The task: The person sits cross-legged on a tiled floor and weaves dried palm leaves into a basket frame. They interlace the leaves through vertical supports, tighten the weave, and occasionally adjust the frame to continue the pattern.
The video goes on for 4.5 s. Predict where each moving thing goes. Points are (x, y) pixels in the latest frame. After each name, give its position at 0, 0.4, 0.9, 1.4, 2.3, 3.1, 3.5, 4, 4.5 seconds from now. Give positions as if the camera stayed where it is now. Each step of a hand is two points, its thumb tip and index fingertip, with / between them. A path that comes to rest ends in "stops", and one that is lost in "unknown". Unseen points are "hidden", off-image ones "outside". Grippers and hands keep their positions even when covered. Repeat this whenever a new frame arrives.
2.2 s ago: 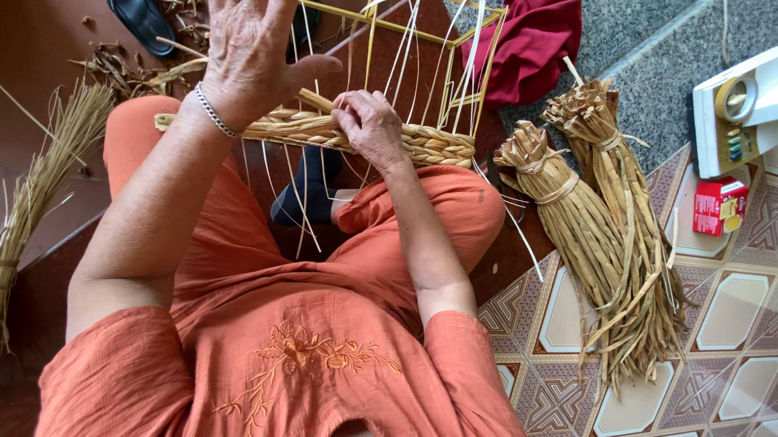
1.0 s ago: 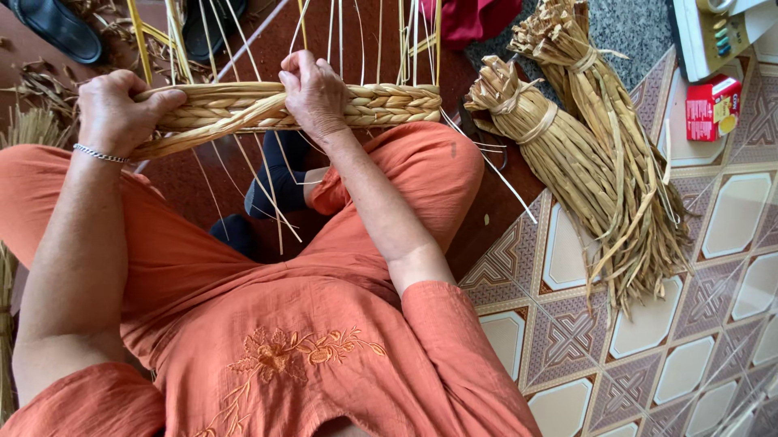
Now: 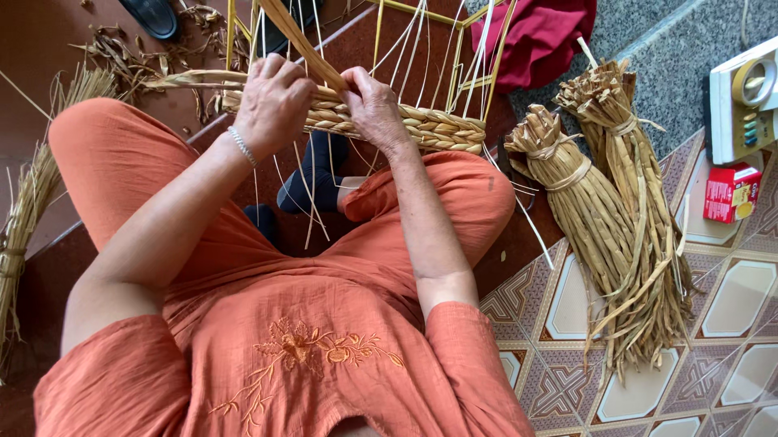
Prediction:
yellow wire basket frame with woven band: (359, 97) (363, 90) (361, 95) (361, 97) (356, 114) (361, 105) (370, 113) stops
dried leaf weaving strands: (304, 51) (308, 35) (246, 60) (277, 96) (267, 103) (306, 55) (296, 62) (288, 106) (287, 119)
left hand: (307, 88)/(306, 86) (327, 69)/(321, 70) (330, 94)/(328, 73) (263, 85)/(236, 85) (240, 107)/(234, 110) (323, 74)/(306, 63) (279, 83)/(301, 92) (282, 106)/(280, 93) (272, 114)/(244, 109)
right hand: (342, 90)/(342, 81) (341, 82)/(340, 76) (327, 84)/(327, 86) (332, 73)/(338, 79) (298, 107)/(295, 85) (318, 85)/(314, 83) (321, 86)/(324, 73) (316, 92)/(326, 98) (317, 80)/(327, 79)

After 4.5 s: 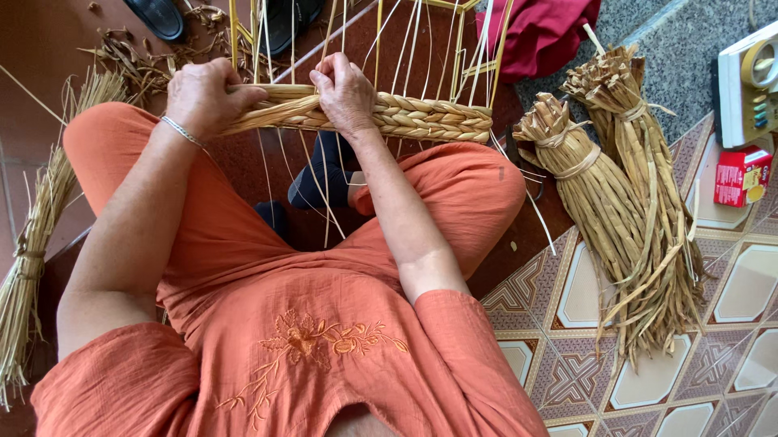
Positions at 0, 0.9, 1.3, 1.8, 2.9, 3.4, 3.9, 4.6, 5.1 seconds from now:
yellow wire basket frame with woven band: (365, 95) (393, 92) (397, 92) (396, 84) (399, 75) (399, 75) (399, 76) (398, 60) (402, 53)
dried leaf weaving strands: (277, 100) (303, 134) (304, 137) (305, 126) (307, 55) (303, 48) (299, 86) (301, 111) (305, 90)
left hand: (263, 96)/(235, 92) (281, 114)/(261, 108) (281, 106)/(272, 106) (279, 113)/(268, 112) (310, 82)/(312, 68) (307, 82)/(322, 86) (287, 95)/(271, 68) (275, 101)/(260, 95) (305, 116)/(297, 112)
right hand: (305, 59)/(315, 57) (487, 94)/(505, 74) (400, 105)/(411, 96) (339, 72)/(344, 76) (345, 84)/(342, 80) (339, 74)/(333, 68) (327, 90)/(329, 85) (329, 75)/(344, 32) (333, 87)/(320, 69)

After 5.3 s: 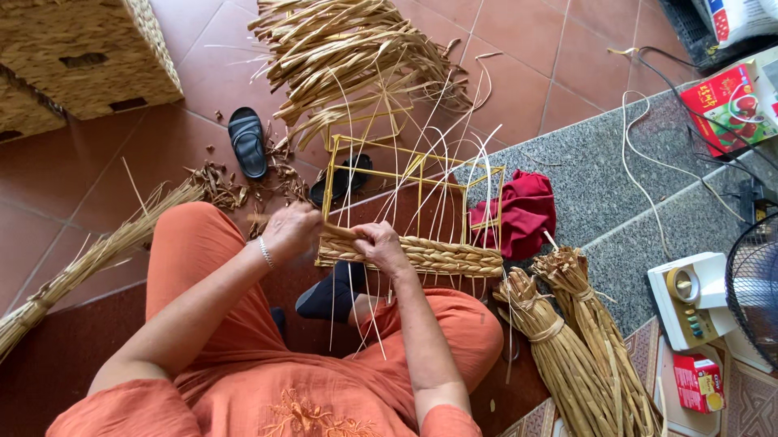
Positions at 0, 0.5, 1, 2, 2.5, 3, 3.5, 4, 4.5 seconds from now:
yellow wire basket frame with woven band: (411, 228) (411, 231) (413, 236) (414, 247) (412, 252) (414, 245) (414, 239) stops
dried leaf weaving strands: (338, 231) (351, 205) (346, 209) (331, 248) (321, 253) (326, 244) (340, 224) (326, 222) (328, 242)
left hand: (322, 227)/(318, 226) (352, 223)/(343, 227) (341, 213)/(347, 226) (323, 248)/(312, 246) (313, 246)/(306, 245) (314, 259)/(303, 254) (333, 228)/(334, 226) (330, 237)/(333, 238) (324, 231)/(315, 233)
right hand: (351, 241)/(347, 228) (357, 225)/(356, 222) (358, 229)/(355, 223) (354, 229)/(357, 230) (342, 223)/(348, 221) (342, 231)/(336, 226) (350, 231)/(345, 225) (343, 229)/(342, 222) (332, 224)/(340, 230)

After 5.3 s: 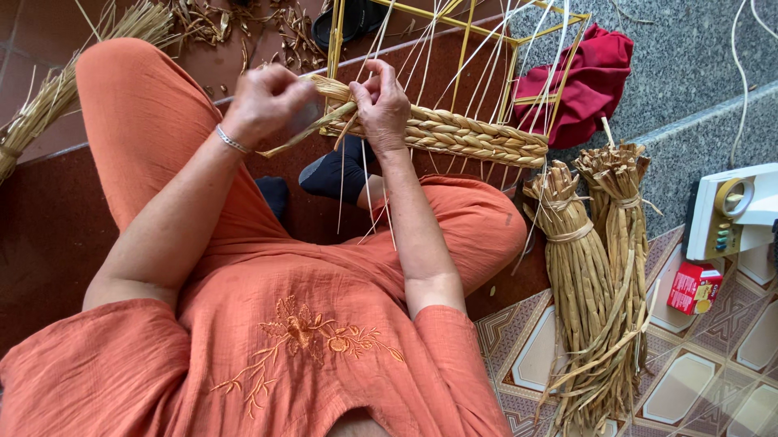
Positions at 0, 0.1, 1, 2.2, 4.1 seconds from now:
yellow wire basket frame with woven band: (444, 103) (443, 106) (438, 99) (439, 121) (374, 26)
dried leaf weaving strands: (331, 91) (331, 94) (338, 44) (316, 109) hidden
left hand: (310, 87)/(303, 89) (335, 126)/(318, 119) (331, 70)/(335, 63) (323, 65)/(318, 69) unknown
right hand: (350, 77)/(366, 58) (350, 74)/(362, 61) (341, 66)/(352, 51) (350, 150)/(371, 147) (392, 81)/(397, 81)

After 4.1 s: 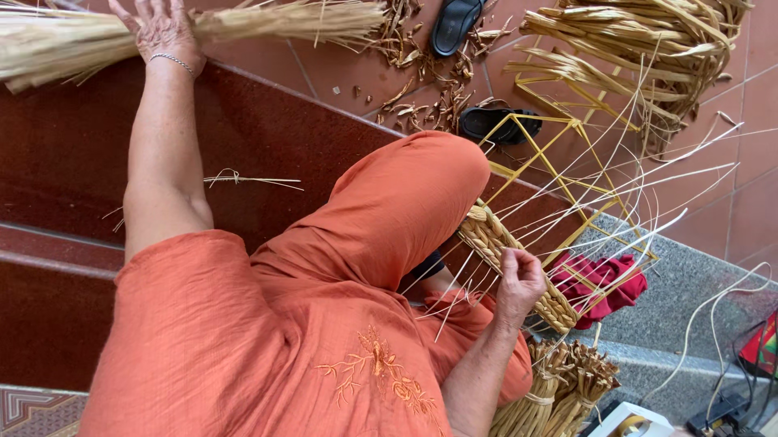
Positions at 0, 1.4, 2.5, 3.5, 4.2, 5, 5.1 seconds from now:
yellow wire basket frame with woven band: (541, 240) (559, 261) stops
tied bundle of thin pale strips: hidden (242, 150) (276, 171) (127, 152) (204, 249) stops
long thin pale strip: hidden hidden (409, 84) (388, 131) (392, 70) (293, 82) (287, 71)
short flat tan stick: hidden (467, 165) hidden hidden hidden (440, 138) (441, 137)
right hand: (507, 251)/(510, 252) (557, 142)/(555, 122) (417, 90)/(418, 92) (529, 109)/(519, 108) (501, 98)/(498, 99) (438, 99)/(438, 96) (439, 99)/(437, 95)

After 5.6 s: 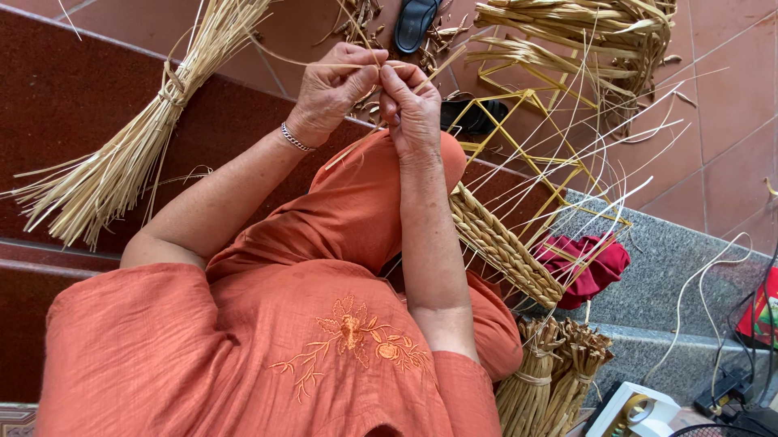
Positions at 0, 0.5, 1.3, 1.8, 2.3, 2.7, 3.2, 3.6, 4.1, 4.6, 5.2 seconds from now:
long thin pale strip: (310, 63) (382, 66) (367, 112) (365, 99) (331, 60) (327, 49) (352, 30) (398, 18) (561, 107) (554, 234) (508, 226)
short flat tan stick: (401, 103) (422, 104) (421, 110) (418, 100) (408, 103) (417, 104) (407, 90) (405, 102) (509, 192) (509, 271) (468, 274)
left hand: (375, 74)/(381, 57) (353, 102)/(353, 108) (330, 138)/(350, 131) (322, 107)/(346, 110) (275, 48)/(281, 49) (354, 101)/(361, 71) (372, 48)/(380, 50) (399, 50)/(404, 40) (549, 109)/(551, 115) (558, 235)/(568, 224) (498, 233)/(504, 223)
right hand: (391, 69)/(389, 66) (433, 59)/(436, 43) (431, 68)/(419, 59) (424, 67)/(411, 64) (387, 77)/(388, 70) (395, 75)/(393, 69) (392, 68)/(379, 66) (409, 59)/(396, 57) (596, 181)/(561, 135) (546, 247)/(549, 242) (492, 245)/(497, 239)

